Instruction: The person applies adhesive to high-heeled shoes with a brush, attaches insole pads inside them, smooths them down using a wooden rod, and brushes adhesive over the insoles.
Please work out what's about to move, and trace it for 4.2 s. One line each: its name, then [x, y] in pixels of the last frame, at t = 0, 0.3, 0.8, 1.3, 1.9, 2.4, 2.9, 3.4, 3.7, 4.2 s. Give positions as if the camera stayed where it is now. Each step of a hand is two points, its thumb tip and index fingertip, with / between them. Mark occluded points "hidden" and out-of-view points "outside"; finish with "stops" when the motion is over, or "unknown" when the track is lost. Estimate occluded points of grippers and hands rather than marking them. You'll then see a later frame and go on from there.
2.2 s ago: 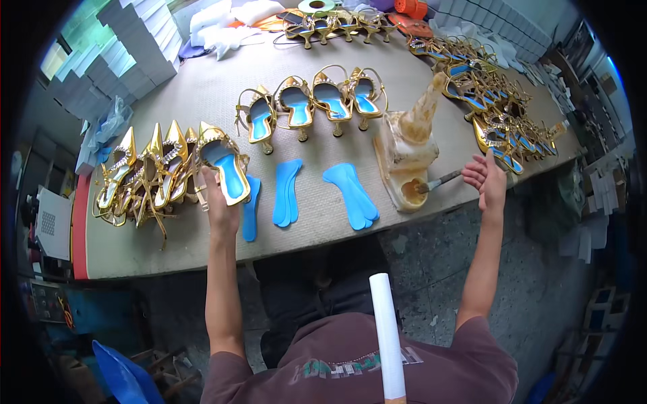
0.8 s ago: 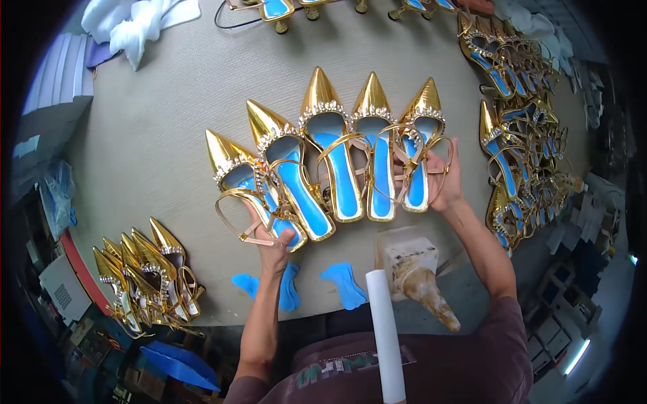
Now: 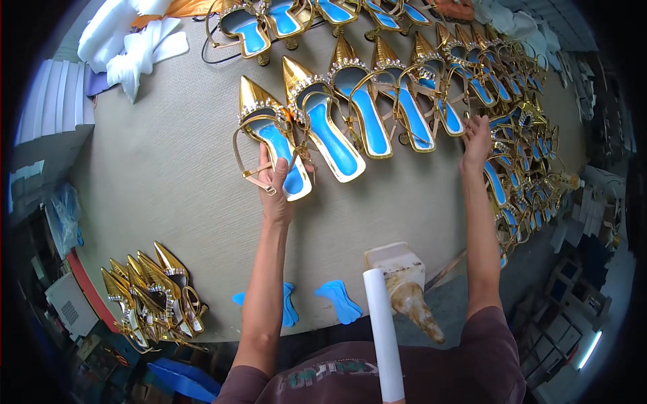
gold high-heeled shoe with blue insole: [273, 139] [272, 155] [269, 159] [271, 221] [279, 299] stops
small stack of blue insole pads: [240, 300] [240, 300] [240, 300] [240, 300] [245, 288] [267, 306] [218, 318] [217, 318] [218, 323] [220, 327]
stack of blue insole pads: [289, 305] [289, 305] [289, 305] [289, 305] [289, 305] [279, 294] [219, 310] [217, 310] [217, 318] [224, 327]
fanned stack of light blue insole pads: [340, 301] [340, 301] [340, 301] [340, 301] [340, 301] [334, 297] [283, 297] [294, 289] [265, 316] [257, 315]
left hand: [284, 160]/[274, 136] [290, 165]/[275, 147] [273, 167]/[267, 144] [242, 310]/[226, 302] [254, 293]/[246, 293] [294, 293]/[283, 287] [231, 309]/[219, 305] [230, 310]/[219, 305] [226, 315]/[216, 311] [341, 323]/[312, 313]
right hand: [486, 117]/[473, 115] [425, 161]/[400, 156] [352, 187]/[352, 180] [412, 364]/[415, 362] [324, 335]/[325, 329] [334, 304]/[341, 297] [279, 304]/[276, 295] [280, 292]/[288, 274] [257, 323]/[258, 307] [349, 326]/[352, 328]

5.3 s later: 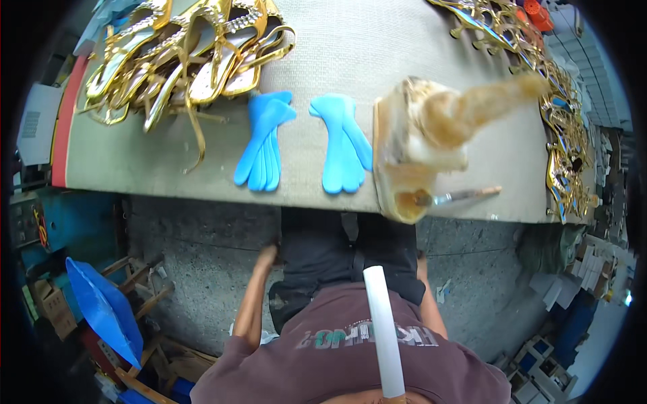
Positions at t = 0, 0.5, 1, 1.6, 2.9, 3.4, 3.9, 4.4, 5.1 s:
fanned stack of light blue insole pads: [342, 143] [342, 143] [342, 143] [325, 142] [317, 145] stops
glue pot with tall spout: [423, 139] [423, 139] [423, 139] [414, 139] [402, 154] stops
gold jeweled high-heeled shoe: hidden hidden hidden hidden [172, 75] [187, 249] [172, 234] [161, 257] [167, 259]
left hand: [275, 240]/[276, 250] [222, 255]/[221, 264] [290, 232]/[311, 222] [308, 140]/[346, 138] [142, 92]/[155, 82] [172, 271]/[193, 216] [147, 260]/[125, 199] [114, 230]/[109, 215] [166, 296]/[192, 241]
right hand: [411, 251]/[415, 250] [366, 270]/[367, 271] [434, 223]/[492, 221] [392, 147]/[473, 117] [239, 270]/[242, 244] [221, 300]/[208, 282] [194, 255]/[213, 256] [189, 259]/[192, 253] [191, 283]/[177, 264]

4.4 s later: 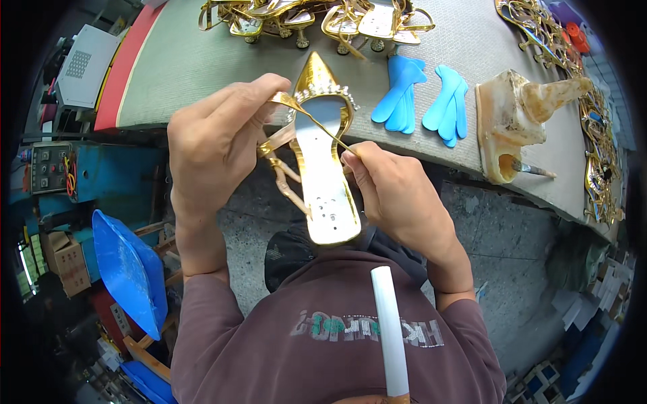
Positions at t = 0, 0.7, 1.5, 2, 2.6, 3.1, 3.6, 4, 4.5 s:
wooden-handled glue brush: [533, 169] [533, 169] [533, 169] [533, 169] [533, 169] [564, 208] [560, 201] [557, 222] [466, 217]
gold jeweled high-heeled shoe: [323, 151] [321, 160] [392, 139] [395, 169] [318, 137] [316, 133] [322, 135] [332, 138] [355, 144]
left hand: [264, 106]/[283, 78] [295, 212]/[343, 155] [380, 137]/[396, 137] [394, 189]/[391, 157] [306, 151]/[320, 152] [278, 136]/[314, 145] [265, 141]/[307, 140] [284, 146]/[318, 137] [309, 123]/[369, 142]
right hand: [351, 165]/[352, 161] [357, 187]/[349, 160] [454, 132]/[465, 120] [392, 123]/[382, 103] [577, 221]/[556, 206] [578, 208]/[566, 204] [550, 172]/[536, 173] [559, 201]/[544, 203] [509, 247]/[508, 227]

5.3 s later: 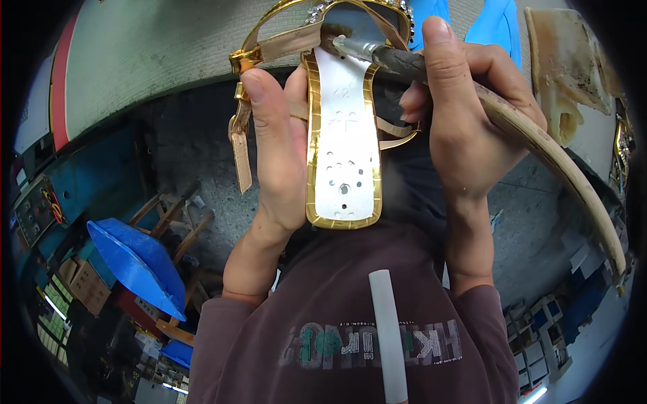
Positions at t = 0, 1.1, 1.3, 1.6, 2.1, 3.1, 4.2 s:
wooden-handled glue brush: [490, 106] [455, 264] [447, 277] [463, 232] [488, 148] [385, 185] [422, 232]
gold jeweled high-heeled shoe: [344, 96] [342, 119] [338, 121] [338, 116] [336, 101] [324, 73] [316, 117]
left hand: [225, 83]/[354, 60] [240, 28]/[375, 35] [246, 39]/[372, 41] [243, 31]/[369, 40] [220, 43]/[346, 43] [271, 158]/[323, 75] [222, 112]/[324, 73]
right hand: [432, 27]/[430, 61] [509, 271]/[489, 248] [486, 292]/[483, 266] [487, 243]/[510, 218] [483, 231]/[477, 175] [351, 108]/[374, 91] [414, 227]/[428, 216]

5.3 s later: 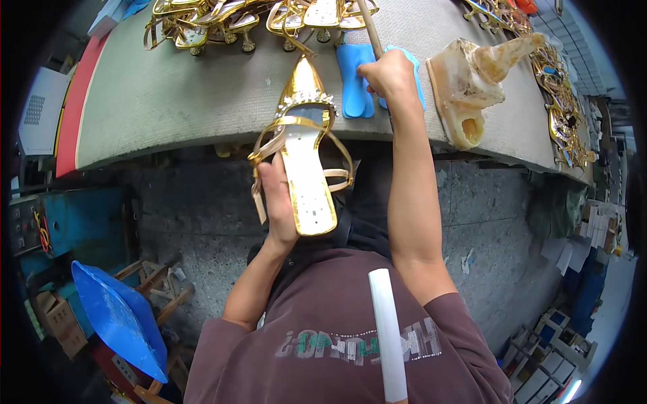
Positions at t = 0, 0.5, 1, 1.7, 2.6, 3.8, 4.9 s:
wooden-handled glue brush: [378, 53] [341, 117] [333, 129] [310, 184] [522, 162] [396, 144] [397, 146]
gold jeweled high-heeled shoe: [304, 149] [303, 152] [308, 159] [309, 161] [305, 137] [309, 157] [315, 156]
single blue insole pad: [355, 80] [319, 189] [312, 177] [307, 176] [302, 162] [308, 172] [314, 166]
left hand: [254, 166]/[305, 141] [280, 155]/[321, 150] [321, 194]/[318, 163] [318, 214]/[317, 174] [280, 155]/[307, 161] [282, 137]/[318, 135] [286, 129]/[328, 133]
right hand: [364, 77]/[374, 80] [326, 182]/[333, 174] [315, 159]/[322, 149] [321, 184]/[306, 147] [501, 138]/[494, 139] [361, 117]/[362, 130] [391, 100]/[384, 122]

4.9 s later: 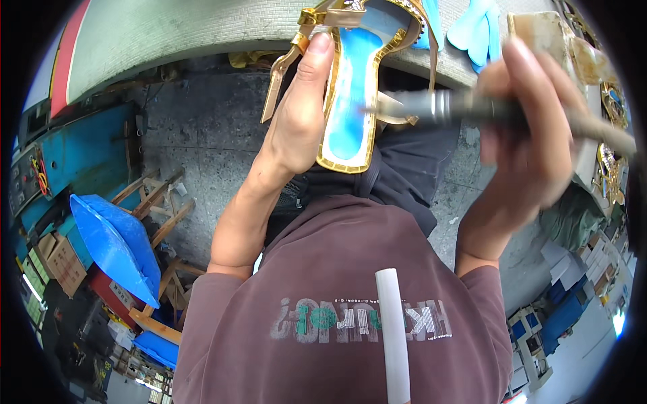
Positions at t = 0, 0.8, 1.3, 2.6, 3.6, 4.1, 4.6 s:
wooden-handled glue brush: [495, 111] [609, 254] [595, 159] [561, 166] [527, 149] [318, 58] [344, 27]
gold jeweled high-heeled shoe: [356, 79] hidden [602, 109] hidden hidden hidden hidden
single blue insole pad: [351, 93] [616, 212] [600, 115] hidden hidden hidden hidden
left hand: [318, 32]/[380, 51] [571, 220]/[618, 199] [339, 67]/[297, 17] unknown
right hand: [510, 43]/[484, 67] [602, 221]/[611, 225] [601, 129]/[600, 133] [536, 160]/[545, 130] [493, 150]/[497, 123] [335, 65]/[294, 45] [357, 53]/[375, 54]

